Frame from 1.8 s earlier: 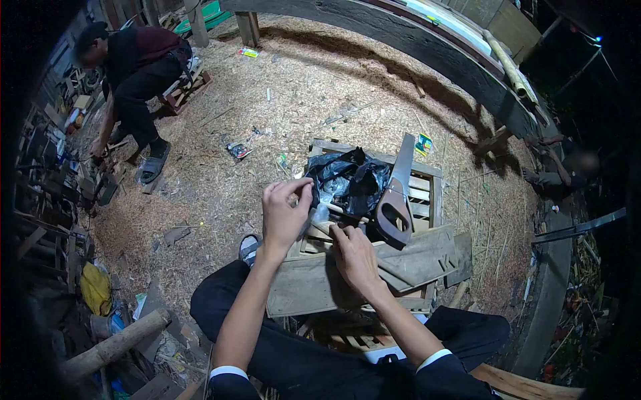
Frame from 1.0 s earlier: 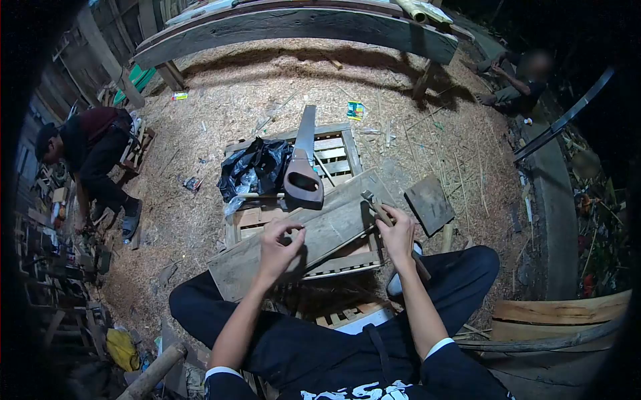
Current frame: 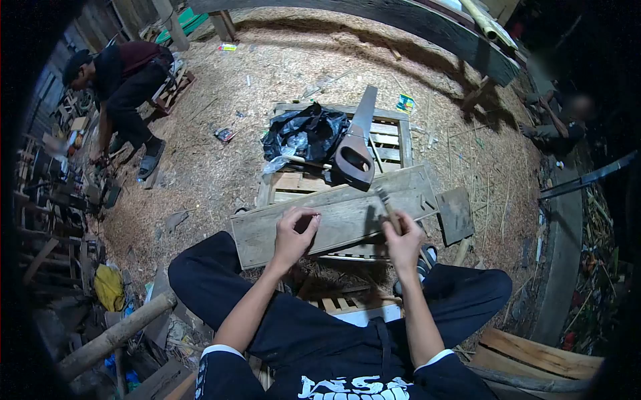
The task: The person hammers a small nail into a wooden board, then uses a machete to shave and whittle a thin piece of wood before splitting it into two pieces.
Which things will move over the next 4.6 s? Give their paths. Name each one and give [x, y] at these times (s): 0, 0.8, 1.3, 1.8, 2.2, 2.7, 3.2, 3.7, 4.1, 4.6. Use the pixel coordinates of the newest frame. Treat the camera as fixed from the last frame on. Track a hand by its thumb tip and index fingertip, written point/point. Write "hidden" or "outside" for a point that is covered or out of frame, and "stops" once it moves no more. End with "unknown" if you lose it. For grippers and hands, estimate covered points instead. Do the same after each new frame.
hammer with wooden handle: [395, 222] [362, 232] [363, 234] [364, 237] [363, 237] [363, 237] [363, 237] [362, 237] [363, 237] [360, 250]
small nail: [317, 213] [313, 228] [315, 228] [319, 230] stops
left hand: [317, 218]/[316, 214] [312, 230]/[311, 225] [314, 232]/[314, 224] [319, 231]/[318, 227] stops
right hand: [387, 221]/[391, 213] [351, 227]/[357, 222] [351, 229]/[354, 225] [353, 233]/[355, 229] [352, 233]/[355, 228] [352, 232]/[355, 229] [352, 233]/[355, 229] [352, 233]/[354, 228] [352, 234]/[354, 229] [346, 248]/[351, 234]

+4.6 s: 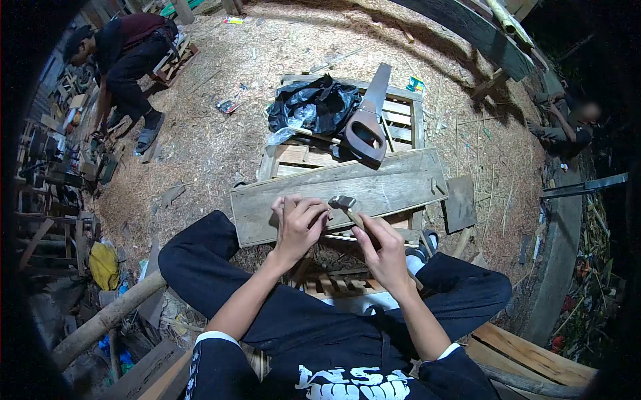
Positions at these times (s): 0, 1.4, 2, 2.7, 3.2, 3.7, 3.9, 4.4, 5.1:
right hand: [355, 229]/[360, 214] [355, 230]/[357, 209] [353, 232]/[356, 211] [351, 231]/[353, 212] [354, 230]/[357, 210] [368, 224]/[372, 208] [362, 228]/[365, 212] [360, 229]/[361, 210] [353, 231]/[352, 210]

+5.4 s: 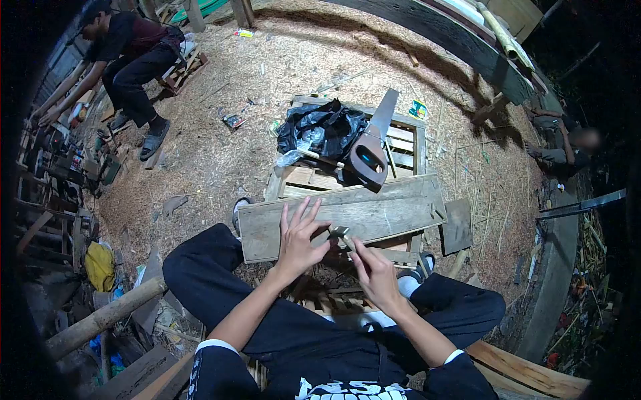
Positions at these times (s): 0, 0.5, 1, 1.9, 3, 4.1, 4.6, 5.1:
right hand: [356, 254]/[357, 235] [360, 249]/[364, 228] [358, 251]/[360, 229] [362, 248]/[365, 225] [359, 250]/[361, 229] [359, 252]/[360, 231] [357, 251]/[355, 231] [367, 246]/[372, 224]

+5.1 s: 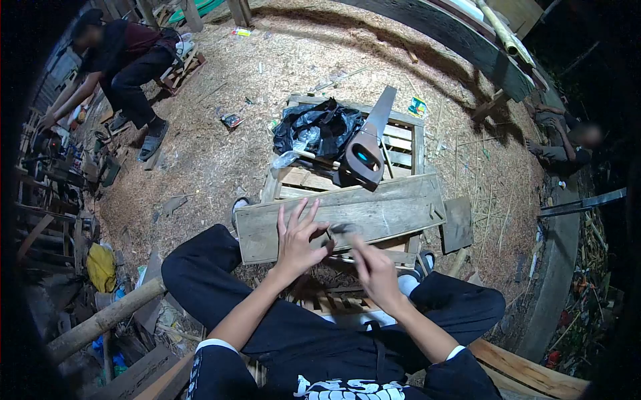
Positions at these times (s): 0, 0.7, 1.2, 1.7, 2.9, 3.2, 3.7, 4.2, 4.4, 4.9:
hammer with wooden handle: [364, 255] [382, 246] [376, 242] [384, 239] [386, 230] stops
right hand: [362, 248]/[367, 226] [373, 241]/[378, 223] [370, 237]/[374, 220] [375, 233]/[378, 215] [335, 241]/[339, 233] [332, 239]/[338, 232] [332, 236]/[339, 228] stops

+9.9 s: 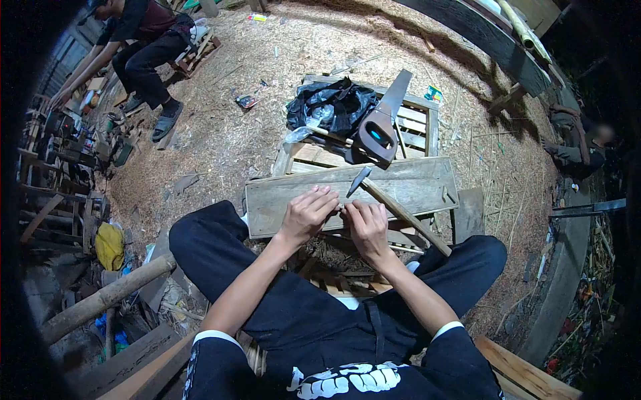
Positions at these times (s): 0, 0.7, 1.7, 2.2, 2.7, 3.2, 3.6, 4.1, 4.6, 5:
hammer with wooden handle: [396, 208] [396, 208] [396, 208] [396, 208] [396, 208] [396, 208] [396, 208] [396, 208] [396, 208] [428, 196]
small thin piece of wood: [340, 207] [354, 192] [363, 203] [369, 202] [366, 211] [369, 216] [368, 207] [367, 201] [353, 196] [369, 192]
left hand: [331, 205]/[335, 198] [341, 195]/[339, 183] [356, 205]/[355, 194] [360, 206]/[364, 195] [356, 211]/[357, 201] [360, 214]/[359, 200] [356, 209]/[363, 195] [358, 206]/[365, 192] [341, 196]/[349, 186] [359, 193]/[364, 185]
right hand: [345, 211]/[349, 201] [361, 197]/[363, 189] [370, 208]/[372, 198] [373, 207]/[379, 198] [371, 215]/[378, 207] [366, 216]/[370, 204] [367, 213]/[371, 201] [372, 209]/[376, 203] [379, 200]/[387, 184] [431, 190]/[437, 182]

